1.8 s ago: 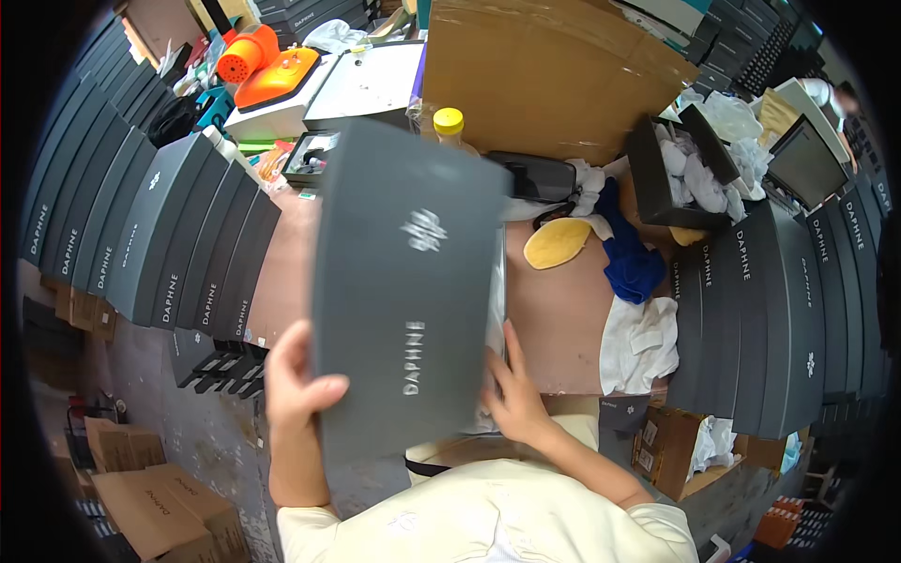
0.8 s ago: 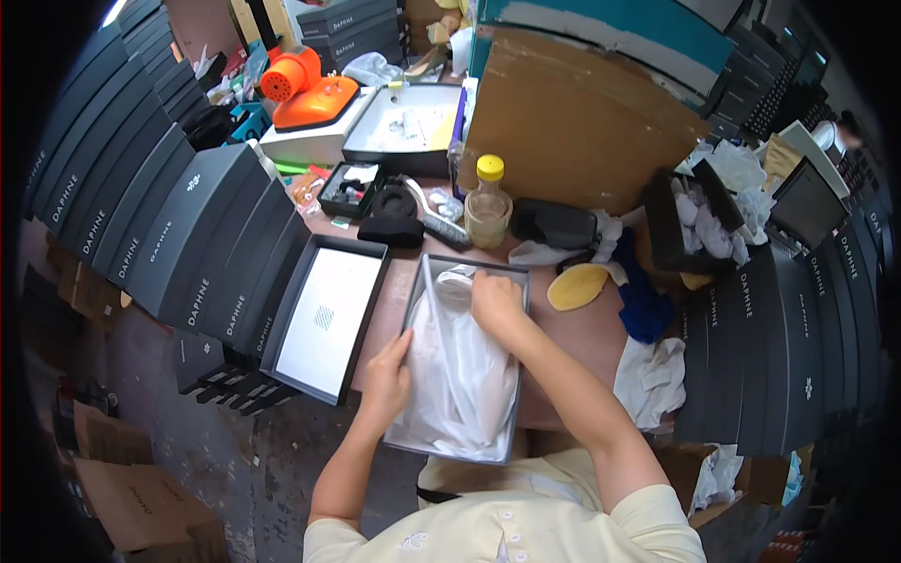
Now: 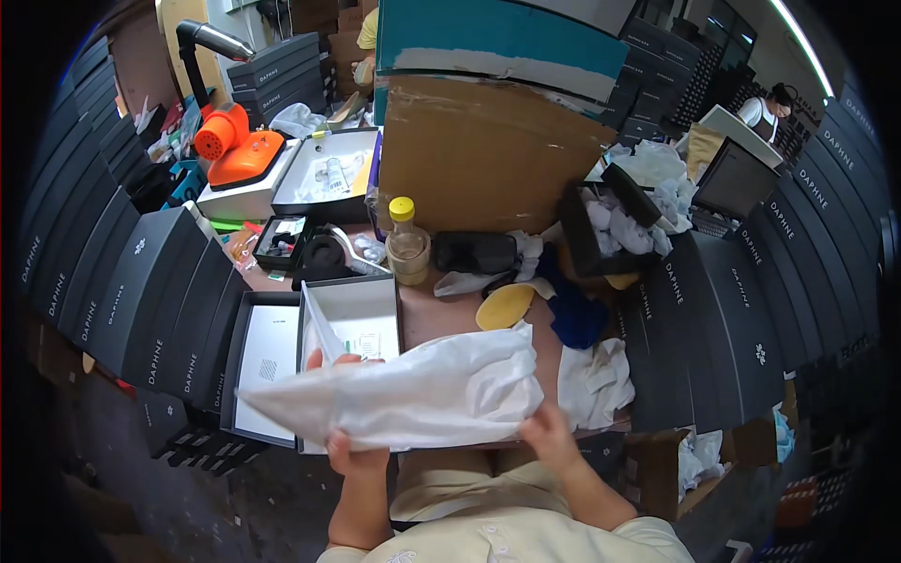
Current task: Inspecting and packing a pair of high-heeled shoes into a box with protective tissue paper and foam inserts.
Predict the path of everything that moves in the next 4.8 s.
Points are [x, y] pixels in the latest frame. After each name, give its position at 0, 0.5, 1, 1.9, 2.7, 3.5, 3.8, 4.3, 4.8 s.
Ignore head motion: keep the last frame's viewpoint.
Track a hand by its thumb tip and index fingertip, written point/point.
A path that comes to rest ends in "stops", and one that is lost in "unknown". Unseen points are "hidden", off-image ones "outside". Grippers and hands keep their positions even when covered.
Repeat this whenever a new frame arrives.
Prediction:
gold glitter high-heeled shoe: hidden hidden hidden hidden [503, 366] [483, 371] stops
white translucent shoe bag: [401, 394] [426, 409] [457, 418] [450, 437] [342, 313] [323, 266] stops
white translucent shoe bag: [371, 423] [371, 423] [371, 423] [371, 423] [371, 423] [319, 393] [334, 388] [274, 376] [359, 447]
crumpled tissue paper wad: hidden hidden hidden hidden [498, 344] [478, 350] stops
left hand: [330, 435]/[317, 353] [314, 406]/[319, 379] [353, 427]/[330, 385] [345, 411]/[361, 392] [394, 336]/[380, 335] [294, 410]/[299, 387] [298, 393]/[298, 385] [258, 416]/[239, 379] [270, 466]/[264, 426]
right hand: [511, 426]/[514, 398] [571, 390]/[571, 393] [595, 419]/[604, 418] [499, 477]/[488, 463] [558, 429]/[543, 405] [333, 415]/[335, 379] [353, 376]/[333, 364] [315, 444]/[287, 417] [488, 520]/[492, 482]

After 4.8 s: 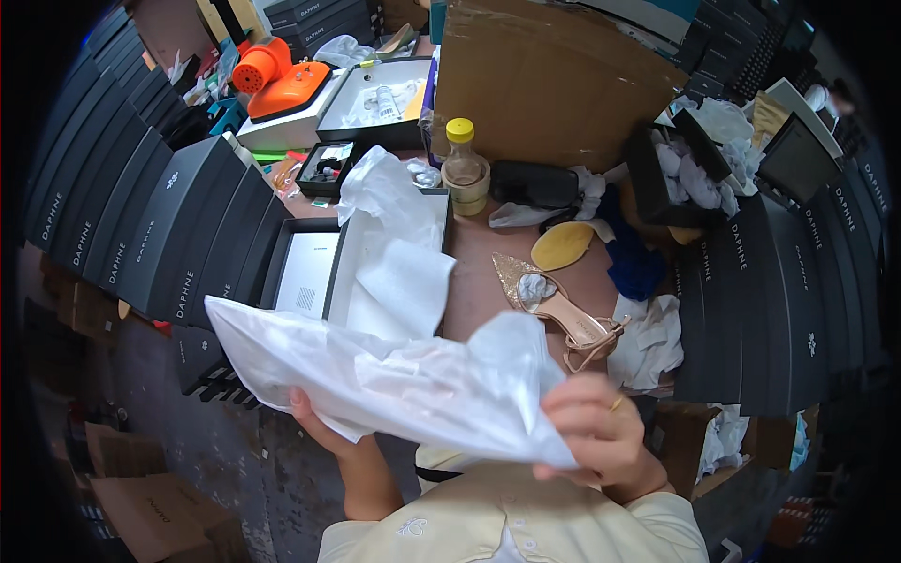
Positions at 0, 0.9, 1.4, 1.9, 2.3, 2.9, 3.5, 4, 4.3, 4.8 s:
gold glitter high-heeled shoe: hidden hidden [612, 316] [533, 363] [489, 315] [487, 311] [487, 311] [491, 316] [486, 310] [493, 313]
white translucent shoe bag: [401, 380] [493, 366] [372, 256] stops
white foam sheet: [408, 284] [408, 284] [408, 284] [408, 284] [408, 284] [408, 284] [408, 284] [408, 284] [408, 284] [385, 323]
crumpled tissue paper wad: hidden hidden [588, 279] [507, 338] [476, 288] [477, 287] [477, 269] [478, 255] [496, 228] [496, 228]
left hand: [300, 395]/[299, 352] [352, 339]/[371, 317] [426, 314]/[399, 294] [370, 405]/[372, 407] [405, 407]/[403, 402] [408, 405]/[406, 399] [414, 403]/[412, 395] [513, 380]/[507, 361] [519, 389]/[518, 373] [386, 365]/[390, 342]
right hand: [529, 479]/[543, 436] [606, 417]/[606, 356] [688, 368]/[684, 338] [556, 411]/[571, 381] [485, 368]/[514, 351] [505, 301]/[500, 289] [479, 299]/[478, 287] [490, 274]/[493, 254] [478, 305]/[479, 303] [474, 309]/[479, 309]

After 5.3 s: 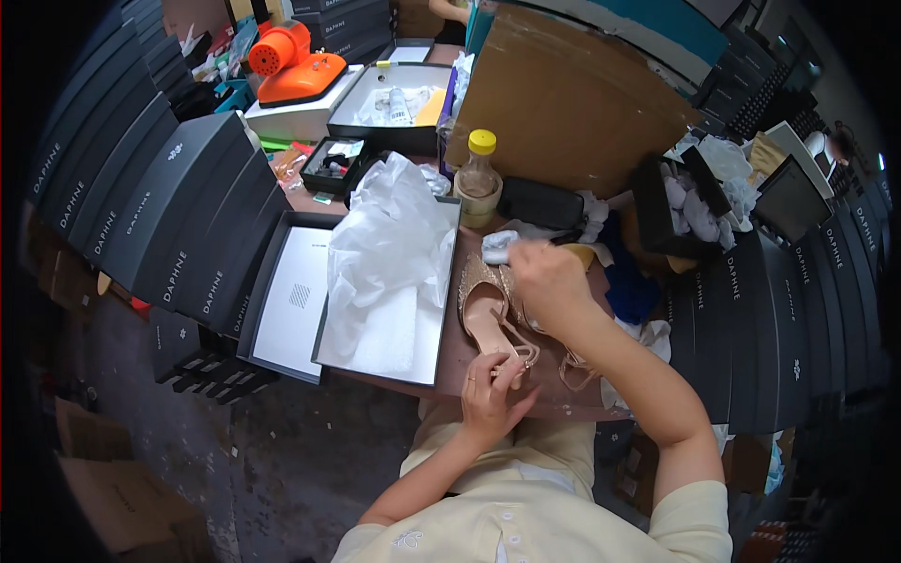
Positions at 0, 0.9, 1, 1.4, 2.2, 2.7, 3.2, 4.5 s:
gold glitter high-heeled shoe: [563, 355] [563, 355] [563, 355] [563, 355] [537, 337] [544, 336] [553, 329] [602, 395]
gold glitter high-heeled shoe: [491, 320] [488, 318] [489, 314] [491, 325] [491, 325] [491, 325] [491, 325] [488, 360]
crumpled tissue paper wad: [541, 305] [541, 305] [541, 305] [539, 304] [543, 250] stops
white foam toe insert: hidden hidden hidden hidden [527, 319] [532, 214] stops
left hand: [528, 384]/[513, 355] [539, 389]/[512, 374] [537, 384]/[511, 370] [629, 423]/[622, 401] [585, 396]/[582, 365] [588, 388]/[577, 375] [596, 392]/[580, 376] [498, 396]/[482, 362]
right hand: [521, 280]/[521, 257] [448, 339]/[476, 321] [448, 328]/[475, 311] [555, 316]/[552, 297] [548, 325]/[549, 322] [512, 337]/[526, 316] [512, 334]/[523, 314] [710, 426]/[693, 407]

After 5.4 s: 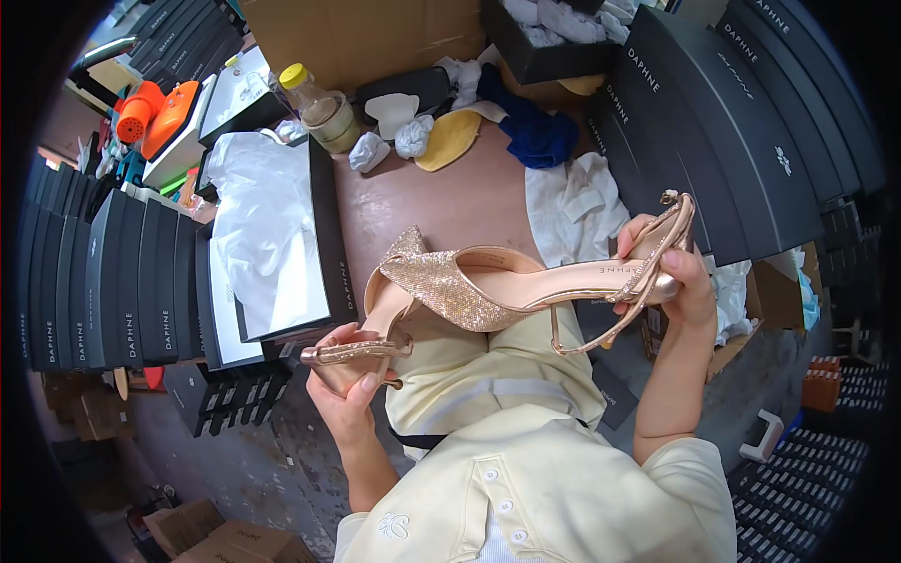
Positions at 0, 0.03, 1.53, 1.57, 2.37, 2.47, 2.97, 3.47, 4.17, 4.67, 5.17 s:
gold glitter high-heeled shoe: [535, 287] [537, 289] [541, 171] [534, 158] [488, 227] [489, 232] [511, 240] [523, 212] [508, 243] [503, 254] [519, 256]
gold glitter high-heeled shoe: [380, 312] [379, 313] [366, 290] [370, 282] [382, 277] [382, 276] [399, 289] [421, 275] [389, 288] [384, 297] [396, 304]
left hand: [375, 373]/[347, 323] [374, 375]/[346, 324] [305, 389]/[325, 348] [300, 381]/[320, 347] [331, 359]/[351, 352] [351, 365]/[356, 365] [364, 351]/[370, 360] [346, 346]/[366, 344] [439, 348]/[378, 292] [424, 375]/[417, 321] [452, 386]/[409, 374]
right hand: [664, 256]/[624, 248] [665, 257]/[625, 248] [669, 227]/[609, 229] [659, 229]/[598, 229] [576, 284]/[522, 304] [576, 289]/[523, 305] [539, 308]/[524, 314] [561, 283]/[540, 288] [522, 311]/[544, 229] [519, 325]/[521, 248] [553, 326]/[576, 270]

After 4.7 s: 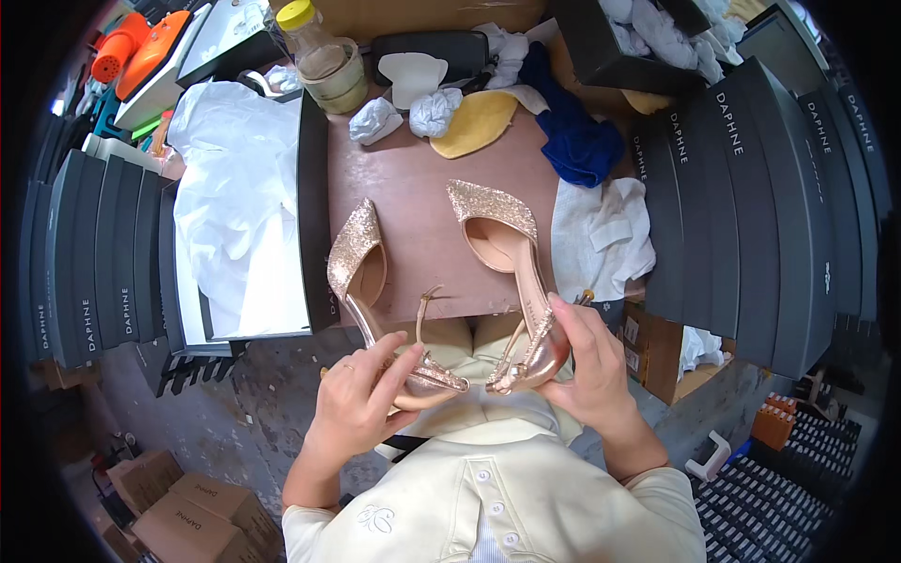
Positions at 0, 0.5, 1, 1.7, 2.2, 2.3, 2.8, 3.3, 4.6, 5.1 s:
gold glitter high-heeled shoe: [518, 281] [530, 281] [508, 240] [505, 226] stops
gold glitter high-heeled shoe: [370, 303] [377, 307] [415, 244] stops
crumpled tissue paper wad: [435, 113] [435, 113] [435, 113] [435, 113] [435, 113] [435, 113] [435, 113] [435, 113] [427, 113] [497, 206]
crumpled tissue paper wad: [374, 121] [374, 121] [374, 121] [374, 121] [374, 121] [374, 121] [374, 121] [374, 121] [367, 115] [402, 167]
white foam toe insert: hidden hidden hidden hidden hidden hidden [419, 46] [443, 65] [495, 198] hidden
white foam toe insert: [412, 75] [412, 75] [412, 75] [408, 65] [429, 58] [435, 57] [448, 20] [407, 218] [406, 197] [406, 197]
left hand: [412, 404]/[413, 354] [439, 412]/[396, 402] [477, 335]/[428, 295] [375, 140]/[369, 117] [396, 88]/[387, 73] [408, 76]/[394, 66] [395, 83]/[373, 53] [418, 269]/[424, 230] [381, 171]/[386, 131] [396, 194]/[399, 145]
right hand: [525, 368]/[554, 302] [559, 373]/[595, 317] [509, 341]/[543, 292] [418, 90]/[424, 52] [439, 63]/[446, 34] [444, 56]/[451, 27] [463, 39]/[481, 32] [462, 75]/[464, 43] [450, 128]/[440, 102] [498, 234]/[503, 196]

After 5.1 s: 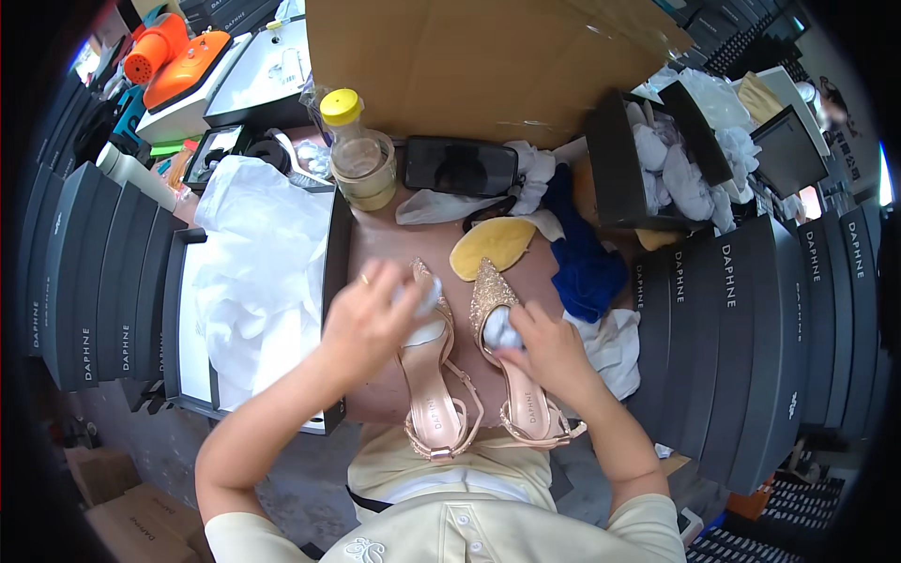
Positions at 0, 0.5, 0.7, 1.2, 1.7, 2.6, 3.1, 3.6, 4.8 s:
gold glitter high-heeled shoe: [431, 366] [431, 366] [431, 366] [431, 366] [431, 366] [423, 364] [385, 388] hidden [428, 371]
white translucent shoe bag: [256, 193] [256, 193] [256, 193] [256, 193] [256, 193] [256, 193] [256, 193] [390, 298] [192, 268]
crumpled tissue paper wad: [503, 329] [497, 316] [501, 309] stops
crumpled tissue paper wad: [424, 294] [412, 346] [421, 339] [419, 353] [430, 312] [424, 322] stops
left hand: [415, 319]/[424, 277] [403, 380]/[391, 323] [415, 365]/[395, 347] [404, 379]/[399, 343] [420, 346]/[416, 331] [431, 377]/[411, 355] [214, 226]/[187, 191] [414, 483]/[434, 462] [74, 303]/[79, 271]
right hand: [500, 356]/[510, 323] [506, 336]/[516, 293] [462, 369]/[459, 327] [436, 371]/[415, 333] [439, 332]/[436, 315] [444, 338]/[428, 329] [407, 411]/[390, 347] [418, 440]/[501, 355] [467, 454]/[468, 453]

